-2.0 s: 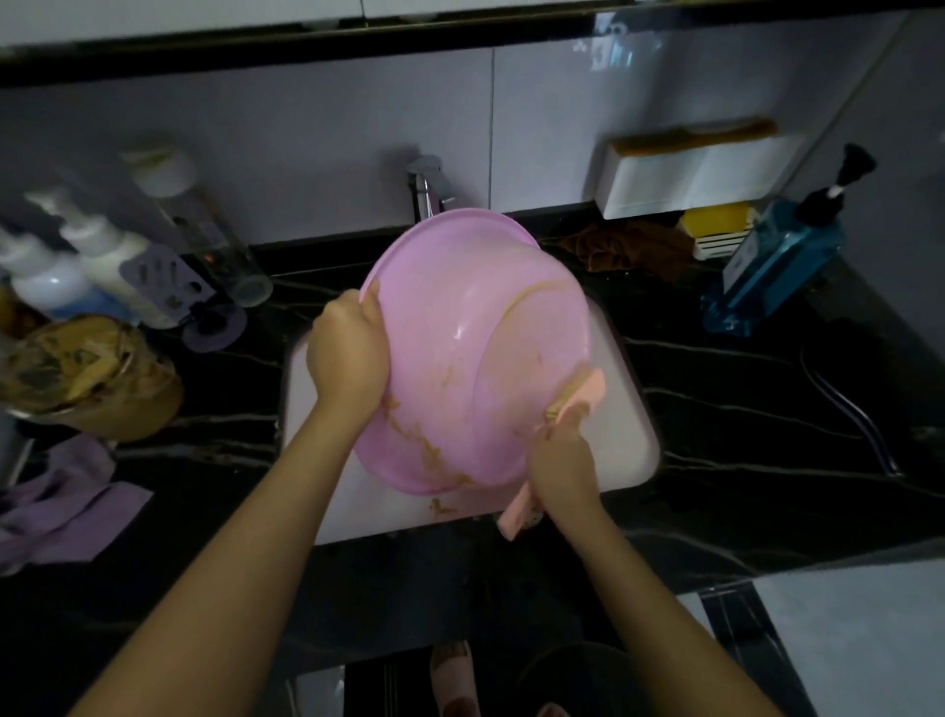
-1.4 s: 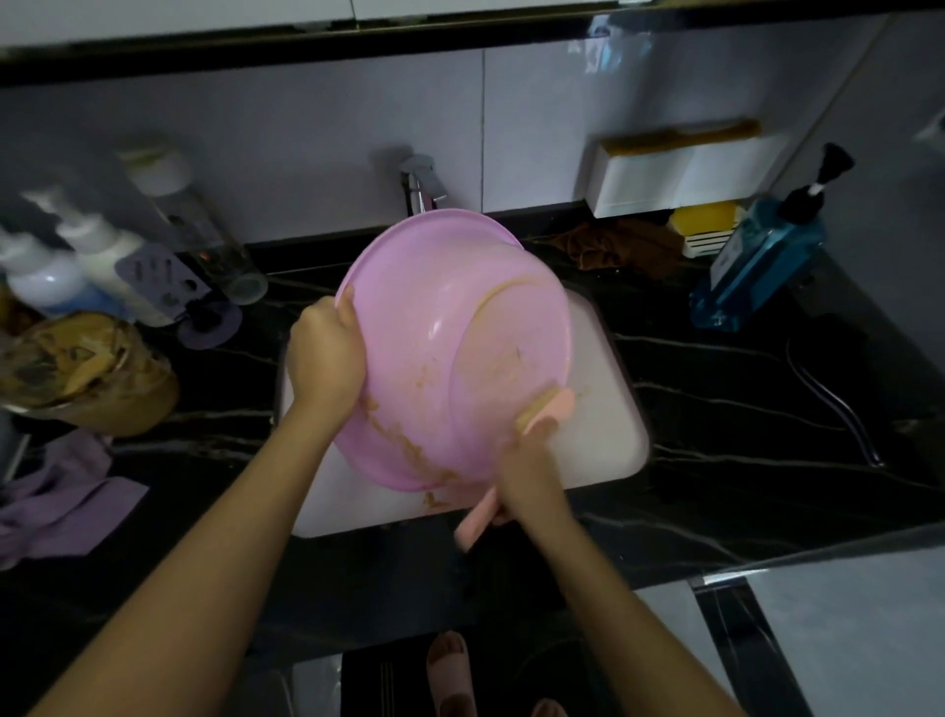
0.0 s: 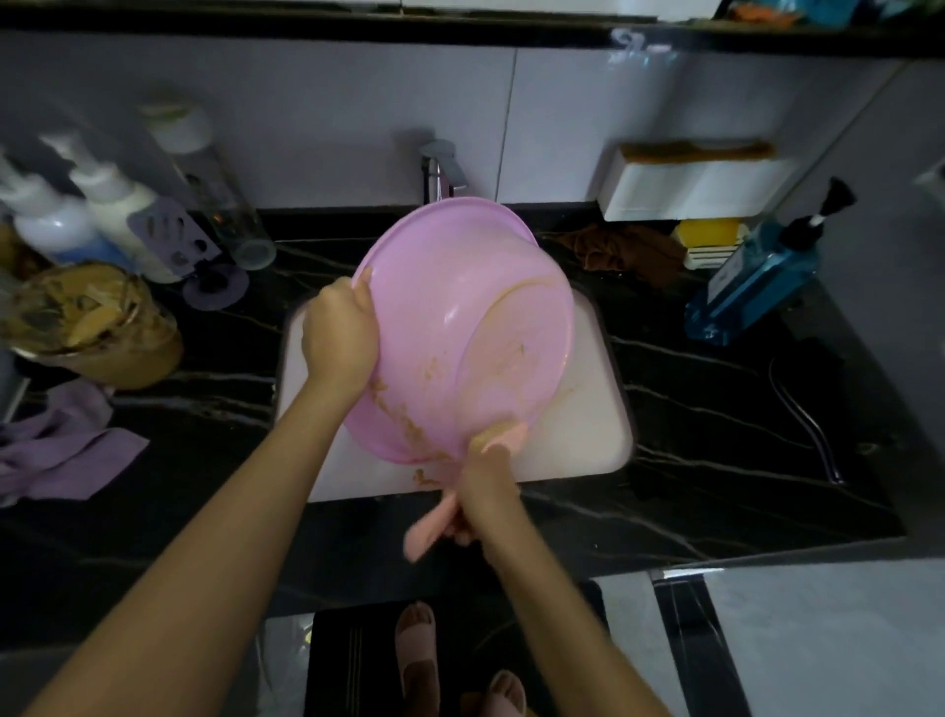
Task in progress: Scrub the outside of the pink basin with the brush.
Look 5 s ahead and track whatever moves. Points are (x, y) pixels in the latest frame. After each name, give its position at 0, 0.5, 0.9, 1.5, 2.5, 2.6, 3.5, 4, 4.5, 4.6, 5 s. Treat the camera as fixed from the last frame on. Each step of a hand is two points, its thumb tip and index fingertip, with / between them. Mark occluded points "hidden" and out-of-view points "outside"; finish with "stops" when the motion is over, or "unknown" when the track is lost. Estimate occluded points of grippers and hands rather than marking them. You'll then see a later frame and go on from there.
pink plastic basin: (458, 328) (468, 332) (477, 332) (429, 330) (440, 318) (437, 318) (421, 312) (426, 314) (432, 315) (428, 316) (440, 316)
peach long-handled scrub brush: (470, 483) (484, 394) (503, 374) (551, 318) (514, 280) (554, 308) (549, 314) (559, 330) (526, 303) (510, 303) (526, 299)
left hand: (358, 264)/(355, 301) (370, 334)/(368, 340) (381, 413)/(388, 420) (413, 219)/(402, 263) (422, 198)/(409, 245) (416, 200)/(404, 248) (381, 201)/(373, 254) (386, 200)/(382, 246) (405, 198)/(401, 246) (402, 199)/(398, 244) (335, 320)/(338, 318)
right hand: (467, 460)/(462, 458) (468, 378)/(482, 297) (489, 354)/(494, 280) (527, 299)/(524, 252) (506, 283)/(490, 239) (547, 308)/(527, 260) (538, 300)/(527, 269) (552, 319)/(566, 290) (519, 309)/(525, 257) (499, 314)/(501, 255) (520, 305)/(516, 244)

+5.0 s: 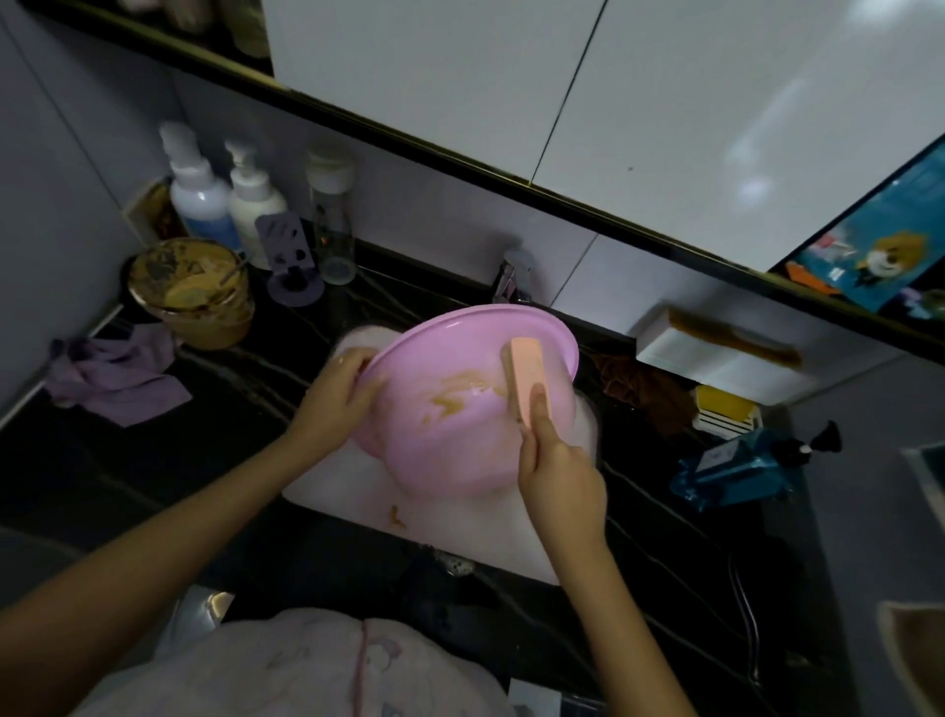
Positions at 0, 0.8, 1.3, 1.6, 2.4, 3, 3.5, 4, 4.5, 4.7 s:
pink plastic basin: (465, 399) (478, 416) (482, 423) (489, 431) (490, 438) (487, 436) (488, 437) (494, 435) (491, 434) (499, 437)
peach long-handled scrub brush: (537, 423) (546, 442) (595, 459) (599, 462) (549, 446) (521, 459) (600, 450) (543, 472) (559, 489) (501, 517)
left hand: (382, 372)/(384, 366) (438, 348)/(428, 375) (445, 353)/(435, 381) (455, 367)/(447, 393) (456, 376)/(444, 406) (449, 368)/(443, 394) (456, 371)/(448, 401) (465, 364)/(458, 389) (459, 365)/(453, 395) (463, 374)/(458, 401)
right hand: (531, 426)/(547, 376) (542, 449)/(548, 397) (595, 456)/(615, 419) (595, 465)/(612, 424) (547, 451)/(547, 400) (522, 468)/(516, 411) (595, 444)/(601, 396) (534, 493)/(543, 432) (562, 476)/(586, 444) (500, 503)/(539, 464)

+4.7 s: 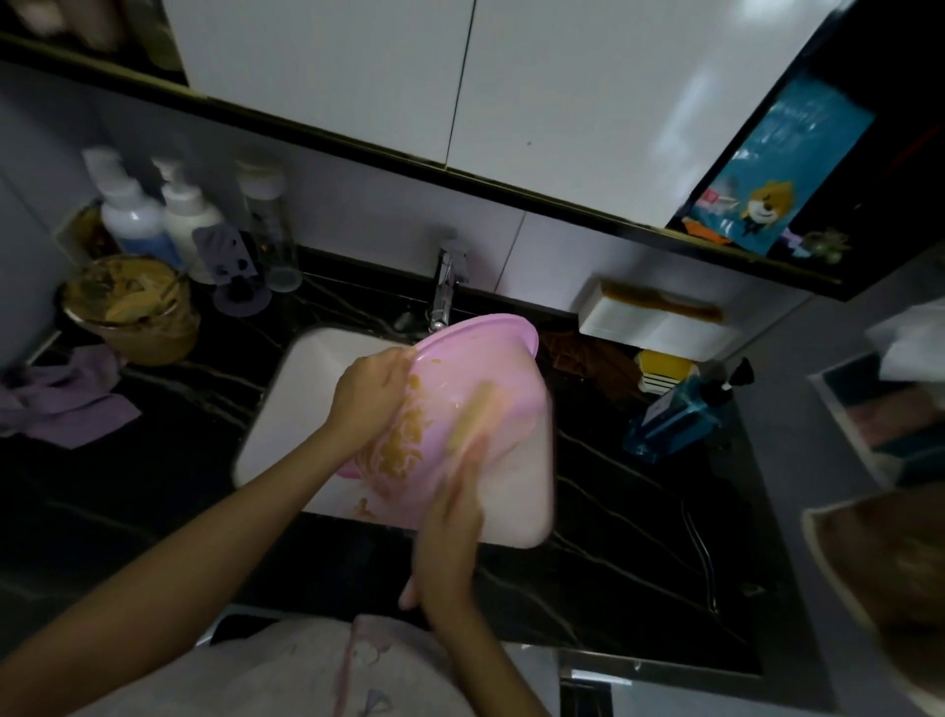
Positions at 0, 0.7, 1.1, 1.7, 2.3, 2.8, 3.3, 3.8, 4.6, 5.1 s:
pink plastic basin: (447, 408) (445, 410) (439, 410) (436, 410) (443, 395) (437, 396) (443, 395) (428, 391) (435, 393) (425, 390)
peach long-handled scrub brush: (455, 479) (524, 422) (546, 429) (545, 433) (548, 410) (492, 401) (545, 397) (490, 431) (528, 418) (471, 429)
left hand: (406, 352)/(406, 380) (416, 350)/(416, 380) (405, 371)/(395, 363) (388, 360)/(376, 389) (418, 333)/(401, 358) (412, 331)/(398, 356) (424, 333)/(408, 359) (401, 324)/(381, 358) (418, 326)/(395, 358) (403, 324)/(381, 356)
right hand: (453, 466)/(486, 427) (517, 433)/(530, 383) (541, 420)/(560, 377) (537, 411)/(550, 387) (536, 397)/(544, 369) (489, 408)/(490, 366) (536, 381)/(549, 353) (485, 445)/(492, 395) (522, 418)/(537, 372) (466, 417)/(481, 376)

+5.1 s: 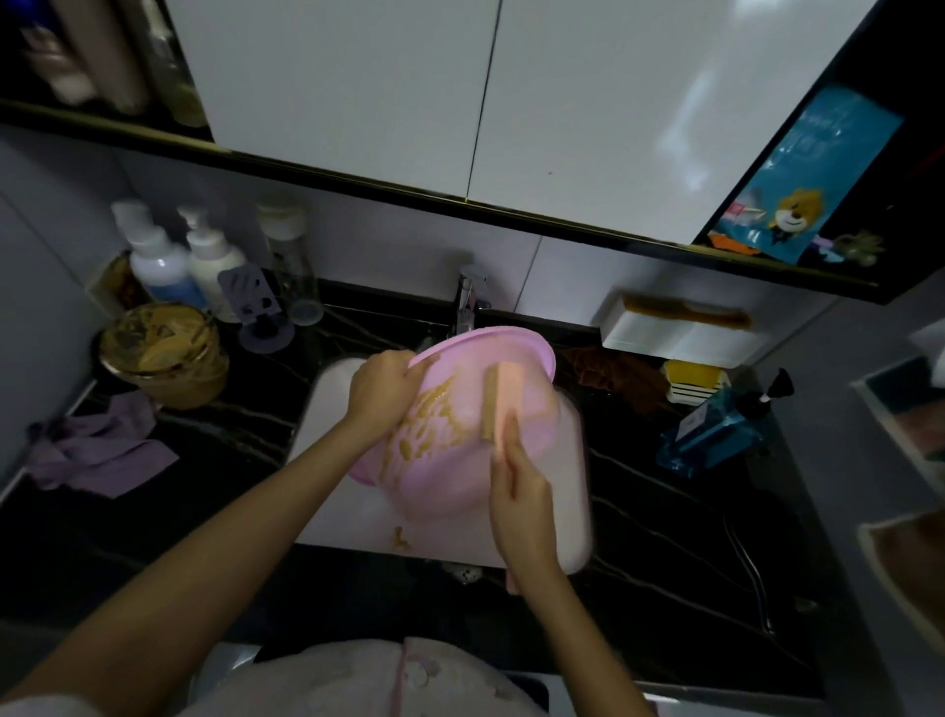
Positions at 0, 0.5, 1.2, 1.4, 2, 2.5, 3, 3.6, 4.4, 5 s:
pink plastic basin: (458, 420) (460, 417) (465, 419) (463, 424) (459, 417) (459, 416) (449, 417) (452, 420) (460, 440) (458, 437)
peach long-handled scrub brush: (508, 460) (552, 465) (486, 473) (510, 471) (480, 475) (421, 491) (479, 462) (489, 421) (548, 444) (545, 453)
left hand: (431, 355)/(411, 389) (434, 351)/(415, 386) (439, 356)/(420, 391) (442, 351)/(418, 387) (434, 340)/(408, 375) (432, 342)/(405, 379) (410, 342)/(387, 379) (371, 445)/(375, 454) (435, 374)/(420, 405) (431, 368)/(408, 406)
right hand: (502, 447)/(514, 404) (551, 447)/(562, 423) (483, 458)/(533, 440) (503, 459)/(546, 450) (486, 446)/(483, 456) (404, 484)/(467, 456) (461, 465)/(503, 434) (490, 446)/(498, 380) (541, 442)/(545, 399) (546, 460)/(533, 424)

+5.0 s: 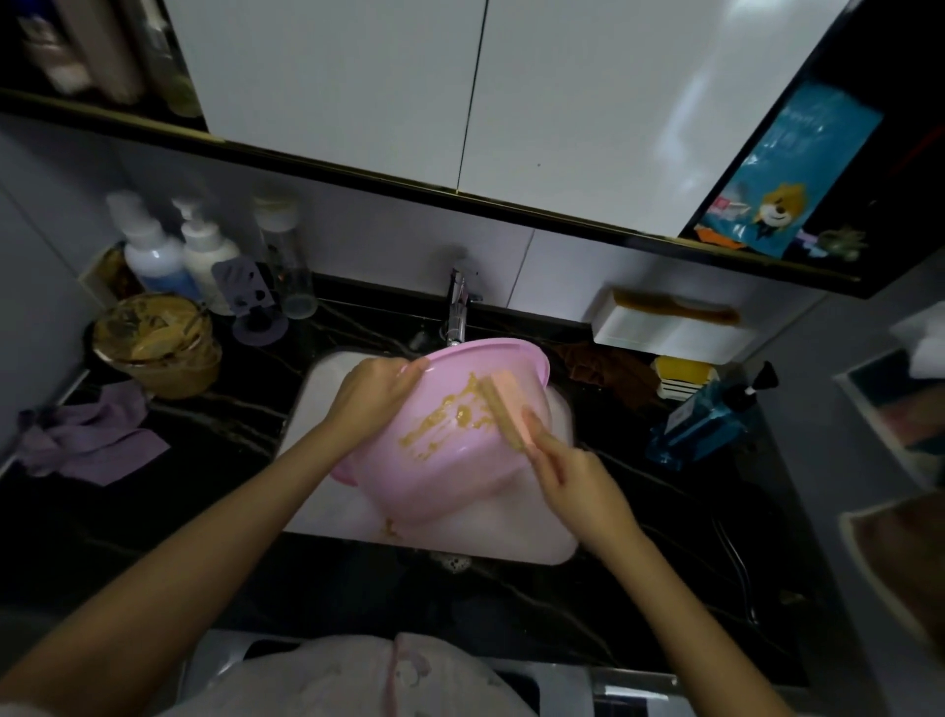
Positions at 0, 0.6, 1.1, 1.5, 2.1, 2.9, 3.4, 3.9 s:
peach long-handled scrub brush: (532, 442) (508, 457) (554, 474) (578, 449) (513, 429) (529, 420) (463, 492) (493, 455)
left hand: (420, 357)/(397, 395) (444, 356)/(419, 395) (419, 353)/(395, 394) (439, 362)/(417, 402) (443, 351)/(413, 391) (448, 349)/(420, 387) (445, 349)/(431, 391) (456, 351)/(445, 393)
right hand: (532, 449)/(520, 414) (506, 461)/(512, 413) (548, 446)/(548, 424) (566, 425)/(571, 408) (511, 428)/(511, 381) (523, 418)/(537, 375) (452, 530)/(469, 458) (491, 467)/(507, 412)

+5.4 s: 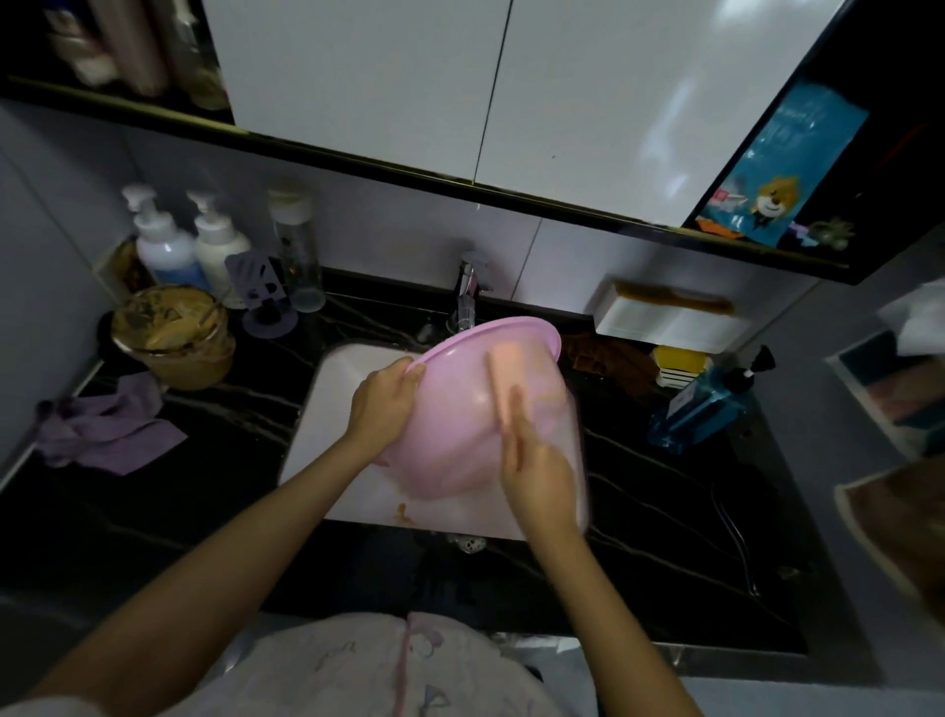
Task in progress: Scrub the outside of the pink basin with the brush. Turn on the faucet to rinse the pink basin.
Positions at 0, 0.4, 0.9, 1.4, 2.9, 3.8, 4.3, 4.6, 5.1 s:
pink plastic basin: (471, 405) (464, 400) (468, 400) (463, 395) (460, 390) (492, 460) (458, 438) (455, 429) (455, 429)
peach long-handled scrub brush: (517, 424) (515, 450) (530, 438) (438, 471) (463, 456) (600, 500) (585, 500) (558, 493) (568, 461)
left hand: (416, 363)/(416, 388) (405, 359)/(402, 375) (412, 362)/(402, 376) (405, 354)/(401, 363) (397, 349)/(387, 366) (437, 485)/(431, 477) (361, 529)/(391, 518) (449, 441)/(447, 433) (473, 277)/(474, 283)
right hand: (508, 422)/(521, 381) (511, 440)/(531, 400) (529, 421)/(564, 412) (437, 461)/(465, 438) (451, 451)/(488, 432) (587, 486)/(588, 484) (571, 492)/(571, 458) (543, 479)/(541, 451) (551, 448)/(550, 413)

